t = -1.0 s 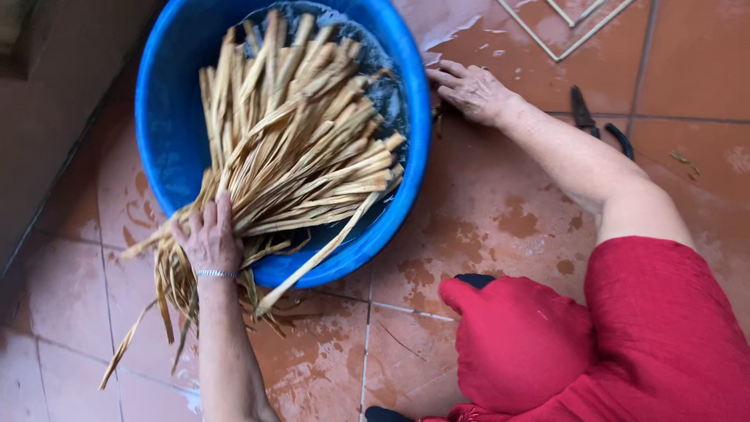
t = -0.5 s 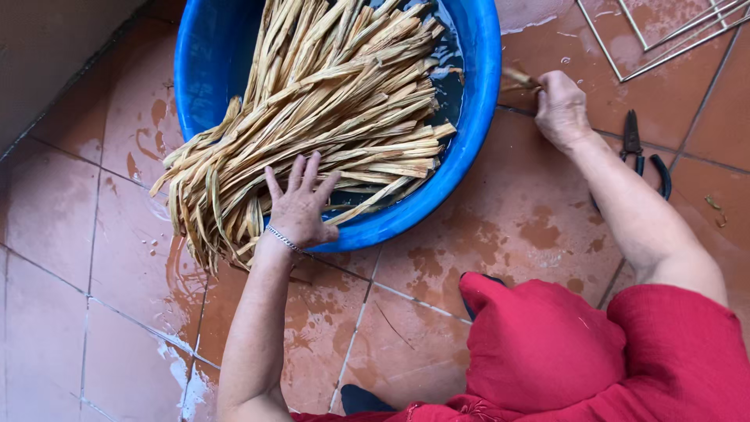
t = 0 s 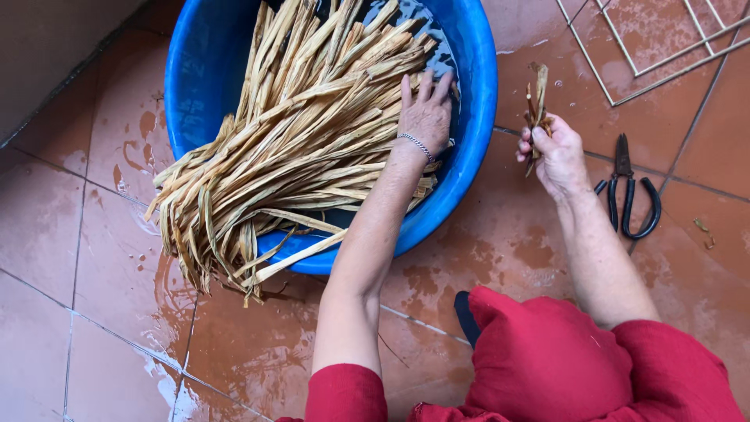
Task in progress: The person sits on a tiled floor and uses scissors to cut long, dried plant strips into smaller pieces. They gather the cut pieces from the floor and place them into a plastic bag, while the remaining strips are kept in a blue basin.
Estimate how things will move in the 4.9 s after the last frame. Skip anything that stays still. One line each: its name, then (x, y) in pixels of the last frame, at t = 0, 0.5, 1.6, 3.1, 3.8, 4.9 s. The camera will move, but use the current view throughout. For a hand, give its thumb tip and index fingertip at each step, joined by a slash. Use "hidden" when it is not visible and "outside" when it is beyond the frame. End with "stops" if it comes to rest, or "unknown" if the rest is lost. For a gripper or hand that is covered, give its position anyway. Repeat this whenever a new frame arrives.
black scissors: (625, 188) (625, 188) (625, 188) (381, 191) (398, 153) (360, 191)
small bunch of short plant scraps: (538, 114) (537, 85) (321, 183) (304, 200) (303, 204) outside
left hand: (442, 120)/(450, 98) (292, 101)/(256, 77) (325, 178)/(333, 178) (311, 194)/(318, 197) (311, 200)/(320, 203) outside
right hand: (535, 127)/(531, 117) (540, 96)/(529, 80) (502, 144)/(500, 140) (326, 193)/(351, 223) (327, 177)/(346, 205) (348, 278)/(323, 278)

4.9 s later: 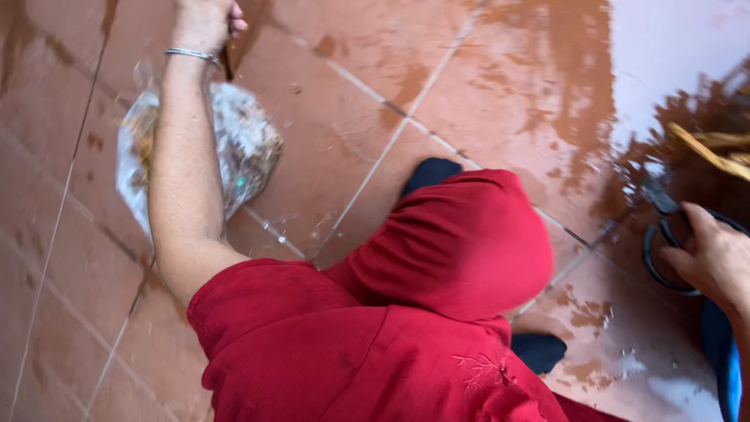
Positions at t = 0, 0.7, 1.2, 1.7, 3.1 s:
black scissors: (676, 229) outside (543, 163) (548, 117) (548, 117)
large bundle of long dried plant strips: (721, 147) (721, 147) (721, 147) (721, 147) outside
left hand: (227, 0)/(235, 13) (137, 108)/(140, 113) (200, 86)/(206, 80) (694, 246)/outside outside
right hand: (659, 251)/(680, 208) (686, 241)/(732, 200) (565, 213)/(571, 202) (748, 278)/outside outside

